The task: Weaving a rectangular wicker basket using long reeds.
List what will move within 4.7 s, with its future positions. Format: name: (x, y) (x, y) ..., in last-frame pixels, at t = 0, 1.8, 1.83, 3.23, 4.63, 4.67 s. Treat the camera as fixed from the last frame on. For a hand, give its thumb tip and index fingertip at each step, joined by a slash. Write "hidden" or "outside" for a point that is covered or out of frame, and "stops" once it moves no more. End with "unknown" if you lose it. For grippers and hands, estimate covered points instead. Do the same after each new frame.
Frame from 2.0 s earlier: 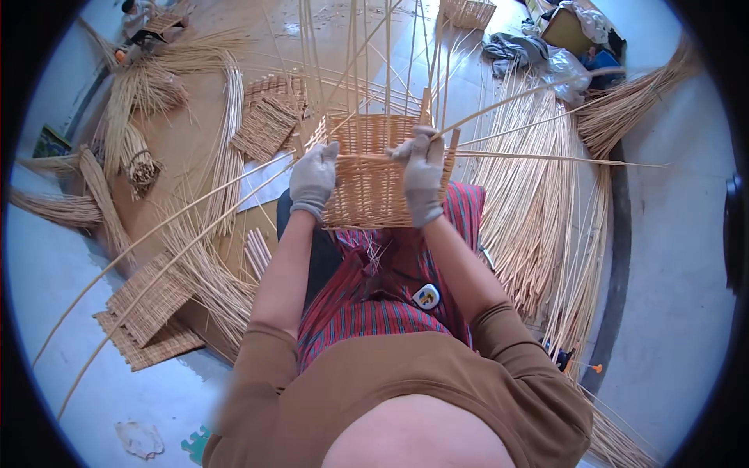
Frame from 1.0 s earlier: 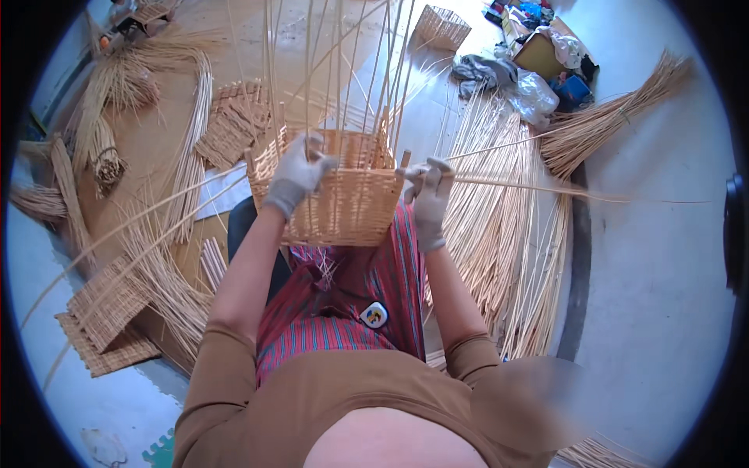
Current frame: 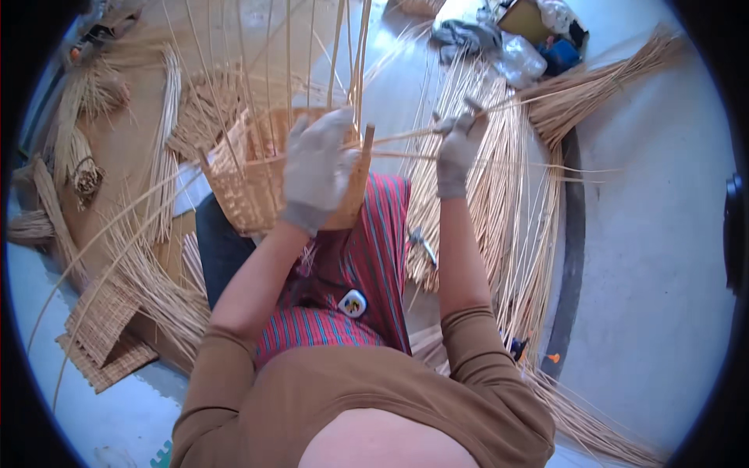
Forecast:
rectangular wicker basket: (284, 170) (309, 173) (306, 172) (294, 171) stops
left hand: (361, 156)/(340, 112) (240, 193)/(226, 166) (240, 191)/(226, 165) (266, 154)/(262, 164) (216, 197)/(216, 198) (219, 197)/(219, 197)
right hand: (459, 118)/(461, 106) (247, 94)/(265, 103) (249, 94)/(267, 100) (324, 133)/(321, 128) (200, 292)/(184, 278) (201, 293)/(188, 277)

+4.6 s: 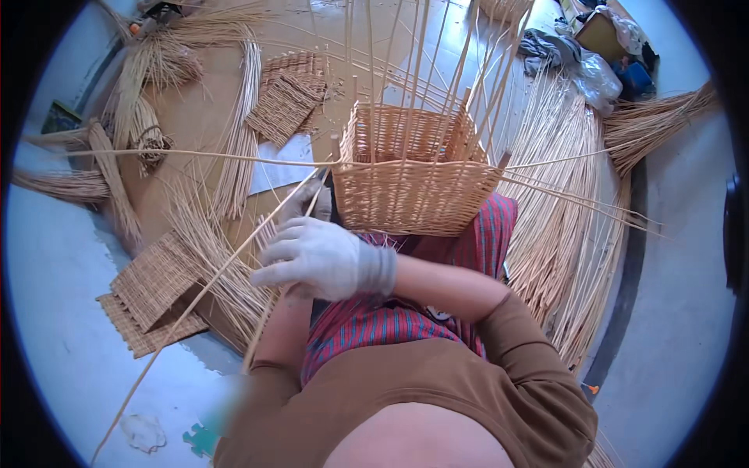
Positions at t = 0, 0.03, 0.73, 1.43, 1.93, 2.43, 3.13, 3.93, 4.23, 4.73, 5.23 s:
long weaving reed: (264, 316) (263, 317) (221, 315) (346, 42) (522, 129) (498, 50) (525, 62) hidden hidden hidden hidden
long weaving reed: hidden hidden hidden hidden hidden hidden hidden hidden hidden (161, 206) (216, 251)
left hand: (324, 189)/(322, 190) (327, 190)/(325, 189) (330, 178)/(335, 161) (351, 161)/(344, 161) (364, 144)/(346, 153) (409, 147)/(396, 155) (461, 151)/(449, 157) (475, 178)/(473, 144) (479, 129)/(480, 111) (290, 199)/(284, 183) (317, 168)/(312, 148)
right hand: (299, 286)/(284, 271) (298, 286)/(287, 270) (290, 250)/(299, 235) (373, 109)/(377, 70) (429, 169)/(421, 161) (465, 123)/(469, 106) (529, 107)/(535, 86) (481, 159)/(500, 121) (474, 155)/(496, 140) (479, 139)/(496, 125) (277, 216)/(281, 198)

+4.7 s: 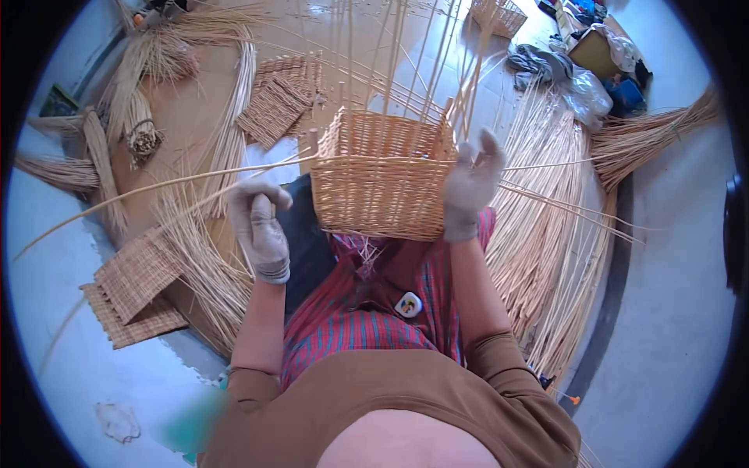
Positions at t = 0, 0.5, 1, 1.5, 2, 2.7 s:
long weaving reed: (146, 190) (194, 239) (170, 204) (164, 82) (426, 100) (472, 78)
left hand: (266, 193)/(261, 176) (298, 167)/(294, 148) (317, 181)/(316, 167) (312, 145)/(313, 134) (311, 131)/(319, 121) (360, 150)/(355, 156)
right hand: (455, 143)/(473, 130) (255, 210)/(260, 193) (253, 217)/(274, 212) (222, 103)/(221, 105) (417, 148)/(418, 139) (435, 136)/(439, 129)

